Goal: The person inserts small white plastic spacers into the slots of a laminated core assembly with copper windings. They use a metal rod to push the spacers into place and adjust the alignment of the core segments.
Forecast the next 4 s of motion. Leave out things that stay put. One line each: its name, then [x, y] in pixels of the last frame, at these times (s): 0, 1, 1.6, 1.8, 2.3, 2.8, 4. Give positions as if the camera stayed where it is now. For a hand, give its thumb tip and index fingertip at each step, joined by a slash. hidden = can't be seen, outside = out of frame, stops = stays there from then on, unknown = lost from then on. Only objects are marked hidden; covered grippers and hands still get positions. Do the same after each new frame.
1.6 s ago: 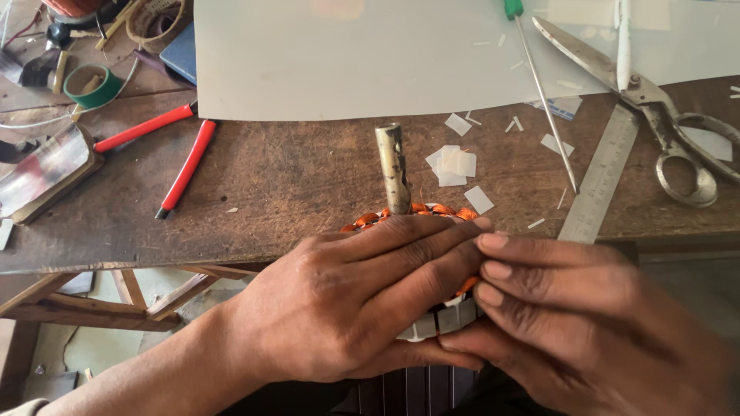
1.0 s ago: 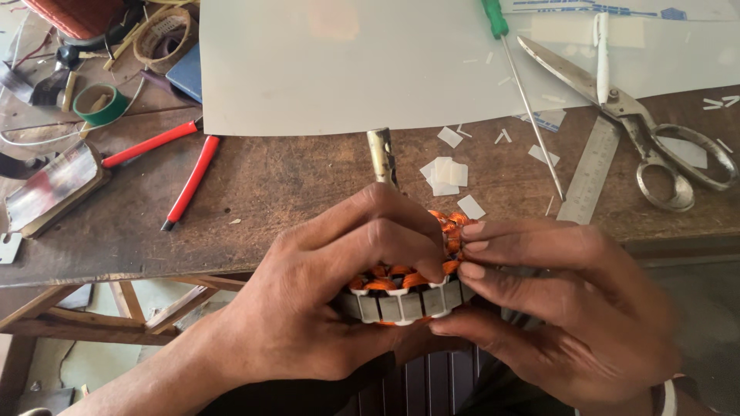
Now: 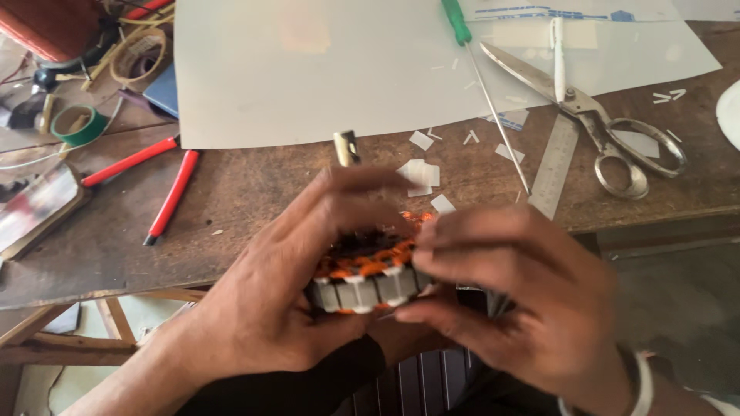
laminated stator core with copper windings and shaft: [372, 263] [368, 216] [371, 199] [371, 205] [375, 210] [380, 204] [383, 214]
small white plastic spacer: hidden [487, 230] [470, 212] [452, 211] [452, 209] [440, 225] [418, 224]
left hand: [366, 306]/[397, 223] [394, 246]/[399, 165] [370, 225]/[402, 158] [375, 231]/[398, 158] [406, 236]/[412, 161] [404, 229]/[406, 159] [397, 239]/[416, 142]
right hand: [403, 309]/[429, 251] [500, 256]/[501, 233] [503, 226]/[495, 209] [479, 216]/[479, 201] [474, 206]/[479, 195] [456, 234]/[465, 221] [441, 271]/[431, 246]

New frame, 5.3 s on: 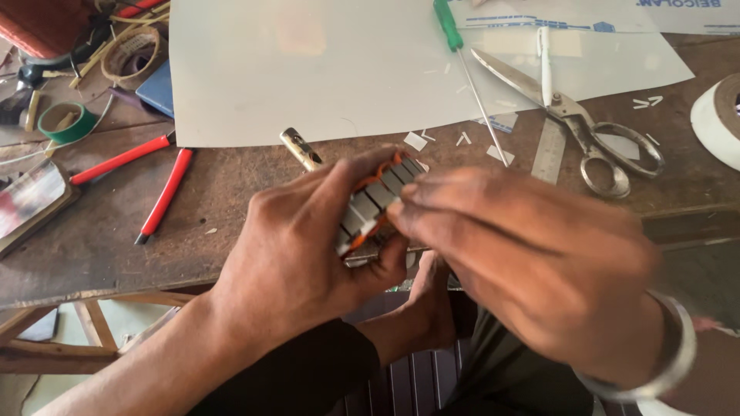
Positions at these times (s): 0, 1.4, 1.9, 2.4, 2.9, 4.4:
laminated stator core with copper windings and shaft: [377, 202] [376, 183] [378, 183] [377, 178] [380, 211] [391, 262]
small white plastic spacer: [394, 206] [394, 186] [393, 181] [392, 178] [404, 213] hidden
left hand: [395, 235]/[383, 152] [390, 208]/[390, 143] [395, 203]/[387, 142] [392, 199]/[381, 147] [420, 243]/[396, 167] [441, 315]/[412, 211]
right hand: [393, 218]/[380, 198] [406, 208]/[400, 185] [419, 214]/[407, 192] [433, 203]/[405, 183] [416, 221]/[408, 181] [417, 280]/[416, 228]

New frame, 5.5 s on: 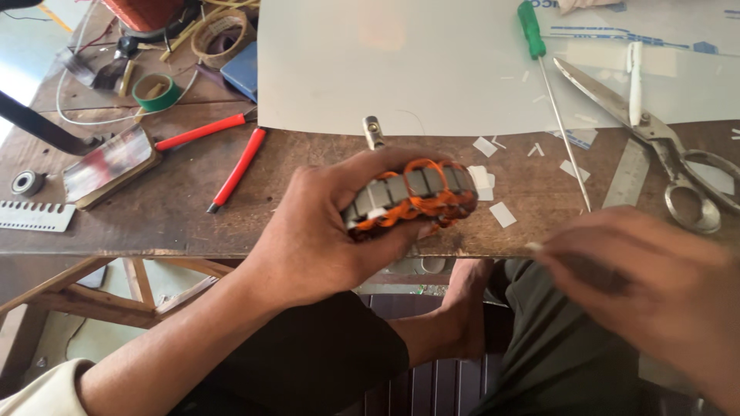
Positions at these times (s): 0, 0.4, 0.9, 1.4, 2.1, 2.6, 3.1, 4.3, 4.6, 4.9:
laminated stator core with copper windings and shaft: [410, 199] [412, 203] [425, 220] [424, 223] [434, 220] [429, 206] [432, 215] [423, 214] [427, 202] [432, 202]
small white plastic spacer: [534, 246] [513, 234] [475, 212] [468, 215] [516, 224] [478, 220] [484, 208] hidden hidden hidden
left hand: [424, 238]/[435, 159] [416, 236]/[446, 165] [427, 254]/[462, 172] [428, 255]/[460, 173] [430, 256]/[460, 180] [430, 240]/[456, 167] [432, 243]/[464, 171] [434, 256]/[422, 139] [425, 234]/[409, 170] [438, 228]/[417, 154]
right hand: [548, 268]/[554, 246] [564, 230]/[555, 220] [505, 221]/[492, 202] [499, 226]/[484, 204] [534, 239]/[515, 216] [474, 265]/[462, 236] [471, 247]/[488, 208] [445, 274]/[450, 164] [462, 228]/[457, 159] [511, 165]/[503, 150]

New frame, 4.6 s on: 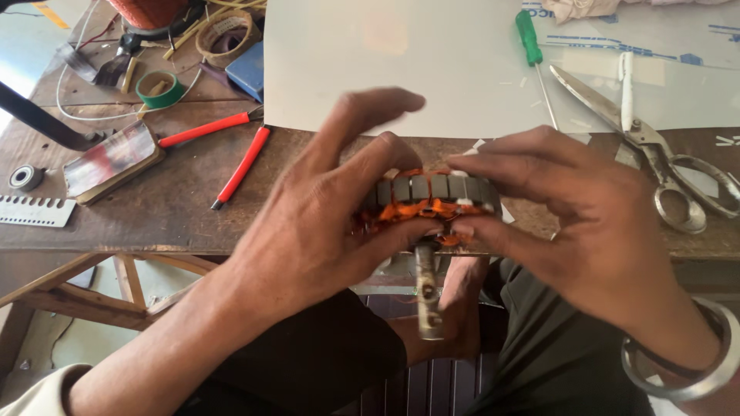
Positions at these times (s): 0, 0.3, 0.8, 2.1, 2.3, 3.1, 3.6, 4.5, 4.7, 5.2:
left hand: [428, 232]/[414, 170] [441, 227]/[422, 154] [440, 230]/[449, 129] [460, 248]/[468, 137] [452, 239]/[467, 141] [449, 222]/[457, 134] [450, 232]/[463, 137] [442, 233]/[472, 170] [439, 229]/[471, 165] [434, 235]/[452, 131]
right hand: [464, 227]/[460, 160] [510, 168]/[501, 153] [503, 229]/[495, 175] [535, 190]/[518, 167] [519, 194]/[505, 180] [473, 224]/[483, 209] [469, 245]/[477, 224] [481, 244]/[490, 236] [495, 227]/[500, 223] [571, 143]/[580, 115]

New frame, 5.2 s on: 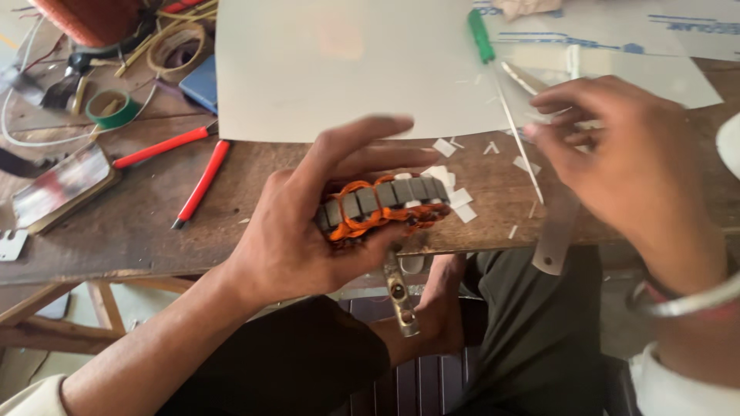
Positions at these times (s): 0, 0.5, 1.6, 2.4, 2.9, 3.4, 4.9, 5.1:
laminated stator core with copper windings and shaft: [384, 208] [381, 199] [396, 203] [394, 217] [403, 225] [403, 223] [399, 203] [401, 201]
green-handled screwdriver: [506, 106] [510, 99] [634, 134] [588, 160] [595, 114] [603, 155] [580, 71] [572, 123]
left hand: [398, 236]/[403, 133] [382, 217]/[408, 140] [405, 224]/[430, 150] [404, 241]/[436, 163] [408, 251]/[445, 174] [410, 247]/[444, 172] [406, 222]/[422, 148] [410, 219]/[425, 150]
right hand: [530, 135]/[535, 107] [511, 147]/[527, 121] [559, 147]/[552, 141] [496, 201]/[502, 182] [500, 194]/[497, 193] [504, 208]/[508, 197] [465, 185]/[456, 175] [468, 188]/[463, 173]

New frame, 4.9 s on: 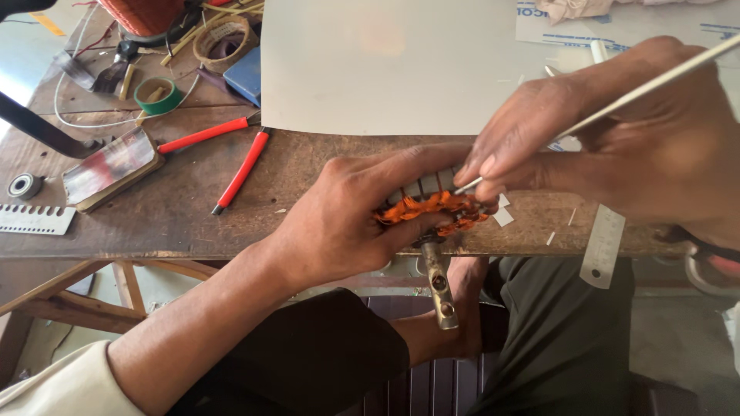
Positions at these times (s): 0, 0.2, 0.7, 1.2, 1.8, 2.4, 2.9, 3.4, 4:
laminated stator core with copper windings and shaft: [432, 203] [436, 202] [434, 205] [435, 212] [433, 217] [432, 218] [429, 217] [421, 199] [426, 196]
green-handled screwdriver: [682, 69] [665, 124] [681, 85] [670, 76] [722, 169] [691, 198] [698, 186] [545, 104] [549, 107]
left hand: [438, 223]/[461, 150] [443, 221]/[465, 151] [442, 223]/[465, 158] [442, 225]/[457, 182] [434, 246]/[471, 172] [431, 246]/[472, 172] [435, 249]/[470, 168] [445, 200]/[460, 166] [444, 204]/[458, 154]
right hand: [506, 188]/[499, 177] [509, 191]/[506, 175] [502, 204]/[493, 196] [492, 201]/[473, 208] [554, 210]/[536, 197] [539, 217]/[535, 203] [577, 207]/[562, 195] [572, 157]/[581, 139] [528, 268]/[529, 246]

